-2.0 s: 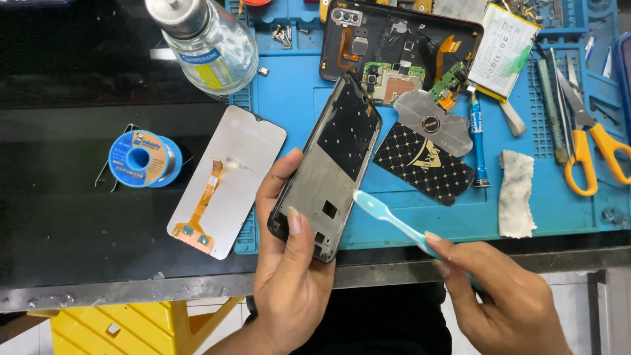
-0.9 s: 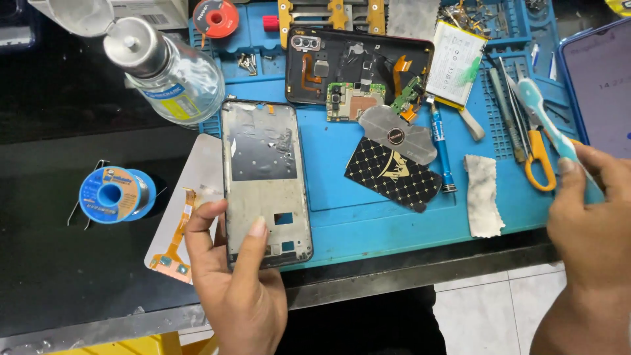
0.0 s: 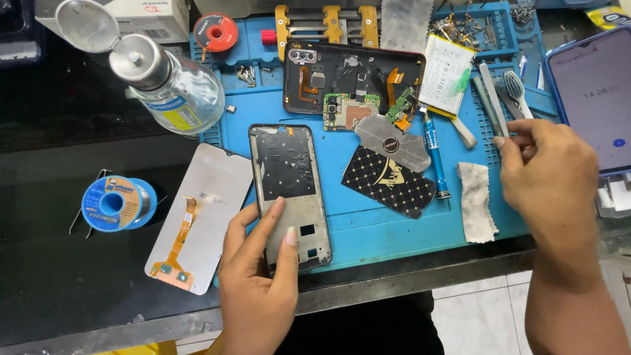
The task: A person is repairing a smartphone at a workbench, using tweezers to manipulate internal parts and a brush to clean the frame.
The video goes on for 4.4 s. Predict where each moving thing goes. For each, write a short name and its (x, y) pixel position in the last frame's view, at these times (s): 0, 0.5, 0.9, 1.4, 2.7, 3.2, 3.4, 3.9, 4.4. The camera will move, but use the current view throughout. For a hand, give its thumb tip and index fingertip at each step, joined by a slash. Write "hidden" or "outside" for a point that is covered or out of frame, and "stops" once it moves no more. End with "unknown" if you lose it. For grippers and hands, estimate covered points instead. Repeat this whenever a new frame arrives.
long metal tweezers: (496, 108) (489, 216) (397, 259) (375, 262) (360, 258) (361, 258) (364, 272) (373, 274) (344, 240)
left hand: (291, 234)/(282, 200) (298, 223)/(229, 181) (295, 222)/(241, 177) stops
right hand: (501, 140)/(510, 128) (432, 209)/(449, 206) (354, 239)/(364, 239) (340, 230)/(349, 239) (333, 224)/(341, 233) (334, 228)/(345, 237) (336, 238)/(346, 247) (367, 259)/(347, 234) (343, 209)/(317, 177)

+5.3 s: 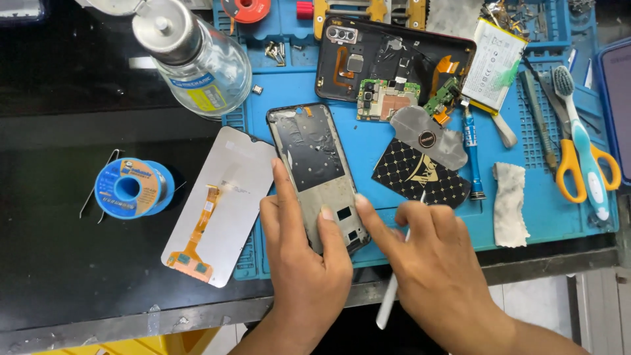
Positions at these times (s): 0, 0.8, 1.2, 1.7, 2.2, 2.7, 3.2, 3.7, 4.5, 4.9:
long metal tweezers: (400, 262) (405, 262) (387, 243) (408, 275) (403, 277) (422, 261) (479, 280) (433, 259) (414, 256) (410, 271)
right hand: (409, 245)/(363, 204) (421, 244)/(363, 202) (401, 217)/(353, 175) (423, 255)/(366, 210) (409, 257)/(367, 216) (376, 218)/(406, 228) (446, 240)/(405, 202) (382, 229)/(382, 225) (370, 226)/(373, 223) (371, 240)/(370, 231)

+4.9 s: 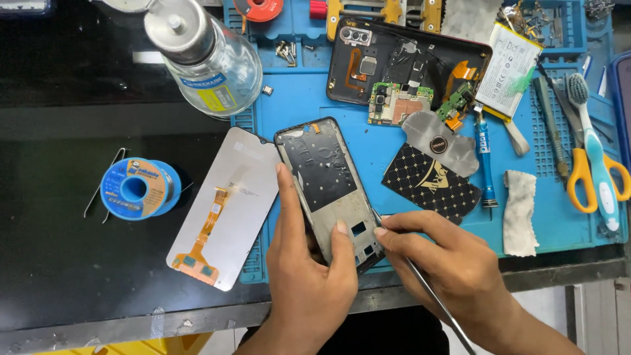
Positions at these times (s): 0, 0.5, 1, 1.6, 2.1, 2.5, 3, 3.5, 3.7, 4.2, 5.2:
long metal tweezers: (424, 283) (425, 280) (421, 264) (427, 276) (420, 261) (428, 273) (423, 270) (420, 259) (419, 251) (438, 277) (410, 257)
right hand: (384, 249)/(383, 240) (385, 243)/(384, 238) (380, 229)/(379, 224) (380, 240)/(382, 235) (380, 226)/(377, 220) (381, 237)/(381, 231) (383, 234)/(380, 226) (381, 223)/(378, 215) (378, 216)/(377, 211) (390, 235)/(387, 226) (414, 212)/(369, 183)

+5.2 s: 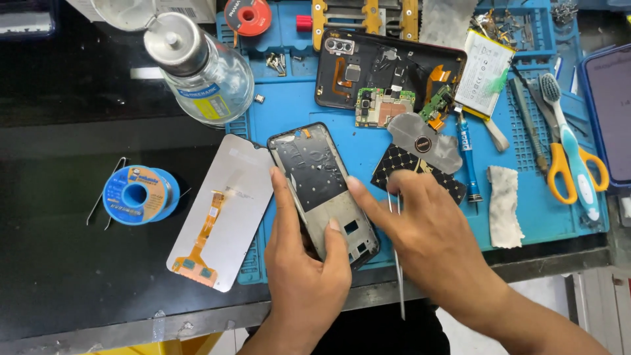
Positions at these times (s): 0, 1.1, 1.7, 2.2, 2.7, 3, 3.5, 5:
long metal tweezers: (397, 251) (399, 268) (413, 286) (407, 282) (389, 251) (399, 263) (398, 271) (422, 268)
right hand: (400, 209)/(355, 182) (406, 227)/(360, 198) (415, 241)/(368, 213) (407, 240)/(368, 211) (399, 210)/(352, 184) (408, 226)/(359, 195) (405, 231)/(358, 197) (408, 228)/(374, 218)

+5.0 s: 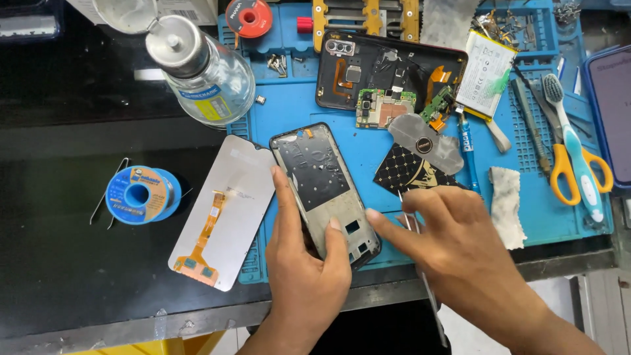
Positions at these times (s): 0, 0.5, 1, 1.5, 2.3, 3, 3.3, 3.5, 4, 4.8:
black and silver phone frame: (325, 200) (326, 200) (325, 200) (325, 200) (326, 200) (326, 199) (329, 204) (336, 216) stops
long metal tweezers: (422, 268) (428, 259) (422, 260) (412, 269) (404, 264) (433, 262) (460, 225) (448, 225) (429, 230) (426, 246)
left hand: (331, 223)/(273, 172) (331, 223)/(274, 172) (330, 222)/(274, 172) (331, 223)/(274, 173) (330, 221)/(274, 171) (332, 222)/(275, 167) (336, 223)/(267, 167) (337, 220)/(274, 163) (339, 222)/(278, 166) (337, 220)/(286, 169)
right hand: (409, 229)/(374, 218) (388, 237)/(378, 228) (388, 236)/(377, 229) (383, 239)/(373, 228) (407, 225)/(364, 203) (412, 223)/(403, 229) (404, 198)/(398, 197) (391, 204)/(391, 201) (380, 212)/(383, 209) (381, 228)/(379, 220)

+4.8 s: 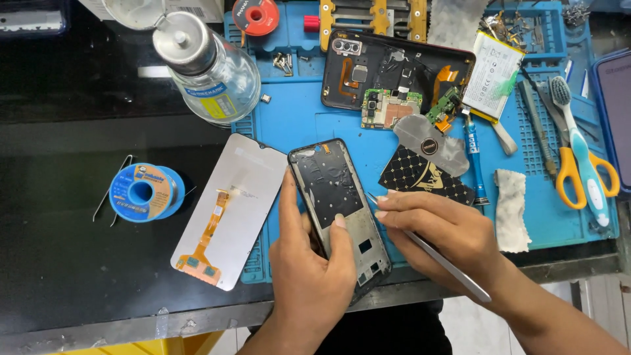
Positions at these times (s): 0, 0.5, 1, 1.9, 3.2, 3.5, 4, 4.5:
black and silver phone frame: (339, 217) (340, 216) (340, 216) (340, 216) (337, 216) (339, 216) (337, 215) (347, 241)
long metal tweezers: (430, 248) (428, 245) (418, 245) (419, 246) (390, 232) (396, 248) (418, 270) (482, 248)
left hand: (340, 221)/(289, 168) (341, 221)/(290, 168) (340, 221)/(291, 168) (340, 221)/(290, 168) (335, 222)/(287, 171) (337, 220)/(288, 170) (335, 221)/(289, 170) (345, 250)/(287, 194)
right hand: (384, 229)/(383, 222) (384, 224)/(383, 218) (378, 222)/(379, 216) (377, 221)/(381, 218) (407, 202)/(356, 175) (412, 222)/(367, 193) (395, 223)/(382, 208) (395, 228)/(381, 204)

